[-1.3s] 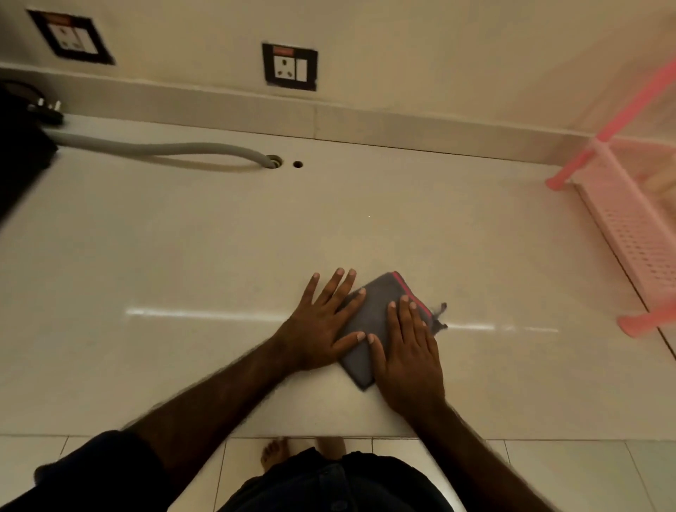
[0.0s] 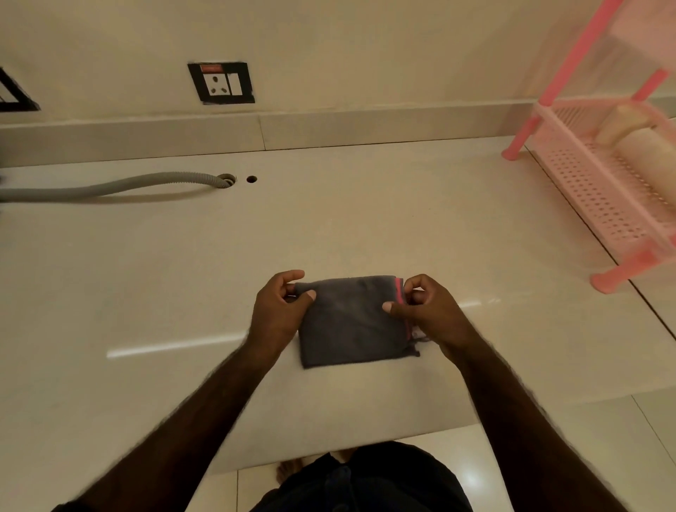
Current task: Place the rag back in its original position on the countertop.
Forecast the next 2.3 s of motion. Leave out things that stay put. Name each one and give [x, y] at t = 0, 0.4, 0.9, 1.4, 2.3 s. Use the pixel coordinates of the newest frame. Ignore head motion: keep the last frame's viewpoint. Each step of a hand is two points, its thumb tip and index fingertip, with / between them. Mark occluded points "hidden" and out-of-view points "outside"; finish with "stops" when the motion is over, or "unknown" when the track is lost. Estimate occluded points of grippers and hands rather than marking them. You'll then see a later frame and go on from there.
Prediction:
gray rag with pink trim: [355, 321] [358, 312] [354, 205] [350, 164] [349, 158]
left hand: [313, 292]/[299, 273] [312, 295]/[298, 273] [314, 190]/[305, 187] [318, 145]/[311, 146] [341, 160]/[326, 144]
right hand: [385, 304]/[403, 295] [390, 280]/[399, 271] [385, 191]/[393, 180] [377, 147]/[382, 137] [349, 161]/[360, 143]

